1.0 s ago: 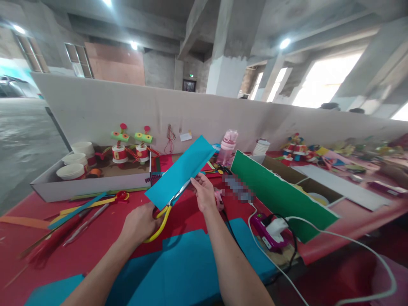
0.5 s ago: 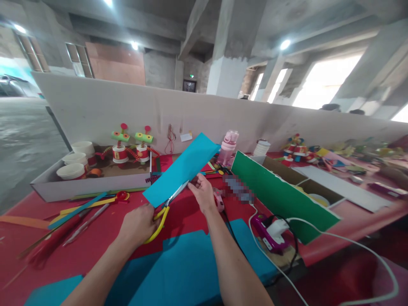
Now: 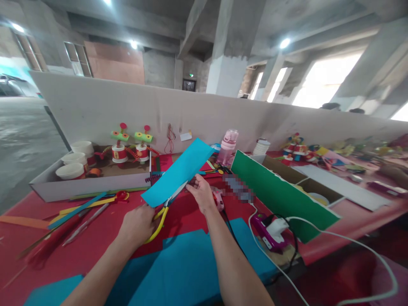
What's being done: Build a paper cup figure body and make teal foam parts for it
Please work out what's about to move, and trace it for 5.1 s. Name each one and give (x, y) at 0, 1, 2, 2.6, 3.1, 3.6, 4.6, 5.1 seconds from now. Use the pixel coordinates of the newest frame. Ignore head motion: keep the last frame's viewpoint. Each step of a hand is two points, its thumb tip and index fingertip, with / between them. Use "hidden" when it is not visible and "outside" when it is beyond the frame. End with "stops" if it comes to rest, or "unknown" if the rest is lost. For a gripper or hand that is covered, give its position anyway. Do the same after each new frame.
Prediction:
wide teal foam piece: (178, 173) (178, 174) (178, 174) (179, 174) (175, 176) (174, 177) (170, 182) (169, 182)
left hand: (156, 214)/(150, 221) (155, 215)/(153, 218) (154, 218)/(152, 221) (155, 215)/(150, 219) (155, 215)/(154, 213) (154, 215)/(154, 211) stops
right hand: (185, 185)/(187, 177) (189, 179)/(190, 179) (190, 177)/(194, 181) (194, 176)/(196, 179) (189, 179)/(191, 182) stops

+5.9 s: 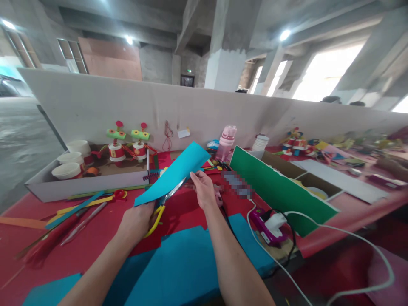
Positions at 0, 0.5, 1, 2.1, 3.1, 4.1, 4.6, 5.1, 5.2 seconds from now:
wide teal foam piece: (174, 175) (172, 179) (172, 178) (176, 166) (171, 181) (169, 182) stops

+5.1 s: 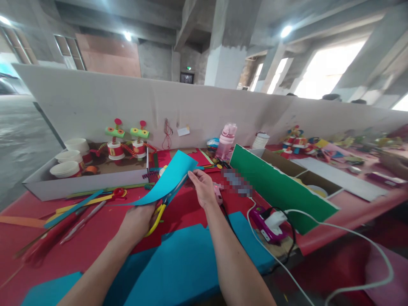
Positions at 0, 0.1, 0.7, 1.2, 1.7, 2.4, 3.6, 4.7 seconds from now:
wide teal foam piece: (168, 180) (168, 180) (167, 182) (167, 182) (163, 184) (165, 183) (165, 185) (160, 187)

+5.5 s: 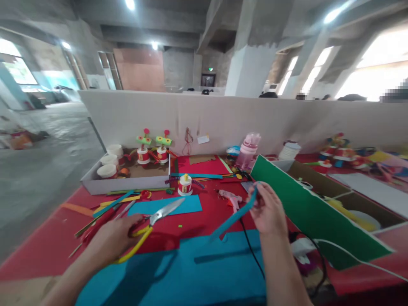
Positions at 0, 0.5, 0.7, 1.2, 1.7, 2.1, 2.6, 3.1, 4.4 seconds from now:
scissors with yellow and red handles: (148, 224) (134, 241) (134, 243) (134, 243) (134, 243) (149, 231) (129, 248) (121, 246) (121, 246)
wide teal foam piece: (166, 206) (166, 206) (166, 206) (166, 206) (166, 206) (166, 206) (166, 206) (175, 207) (194, 223)
narrow teal foam strip: (236, 217) (184, 183) (133, 219) (131, 193) stops
left hand: (140, 232)/(144, 223) (129, 247)/(132, 238) (148, 226)/(155, 218) (134, 194)/(134, 196) unknown
right hand: (254, 185)/(255, 186) (218, 206)/(220, 205) (187, 206)/(189, 205) (190, 194)/(187, 195) (202, 189)/(199, 190) (206, 186)/(203, 188) (200, 190)/(197, 192) (213, 184)/(208, 185) (202, 192)/(195, 198)

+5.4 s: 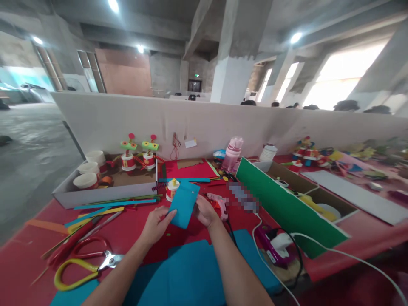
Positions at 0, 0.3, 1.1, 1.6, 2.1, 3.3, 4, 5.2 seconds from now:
wide teal foam piece: (184, 204) (180, 206) (179, 208) (177, 210) (177, 213) (178, 214) (179, 214) (182, 209)
left hand: (175, 211)/(171, 223) (174, 209)/(164, 222) (175, 212)/(165, 223) (171, 208)/(165, 214) (171, 209)/(164, 218) (172, 210)/(163, 219) (173, 211)/(164, 220) (161, 231)/(157, 241)

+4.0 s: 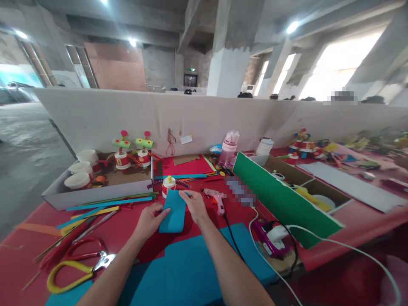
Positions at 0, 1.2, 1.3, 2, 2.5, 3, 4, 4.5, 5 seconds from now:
wide teal foam piece: (173, 212) (178, 206) (178, 202) (172, 218) (176, 217) (176, 217) (173, 220) (168, 225) (173, 222)
left hand: (169, 209)/(160, 218) (157, 229)/(154, 239) (161, 236)/(165, 241) (142, 214)/(151, 206) (190, 247)/(186, 222) (191, 248)/(187, 222) (190, 249)/(186, 225) (182, 260)/(178, 231) (179, 254)/(175, 223)
right hand: (179, 192)/(177, 196) (190, 198)/(193, 202) (191, 198)/(194, 201) (183, 208)/(189, 210) (188, 212)/(190, 212) (188, 213)/(191, 212) (186, 204)/(183, 206) (171, 221)/(170, 216) (170, 227)/(168, 215)

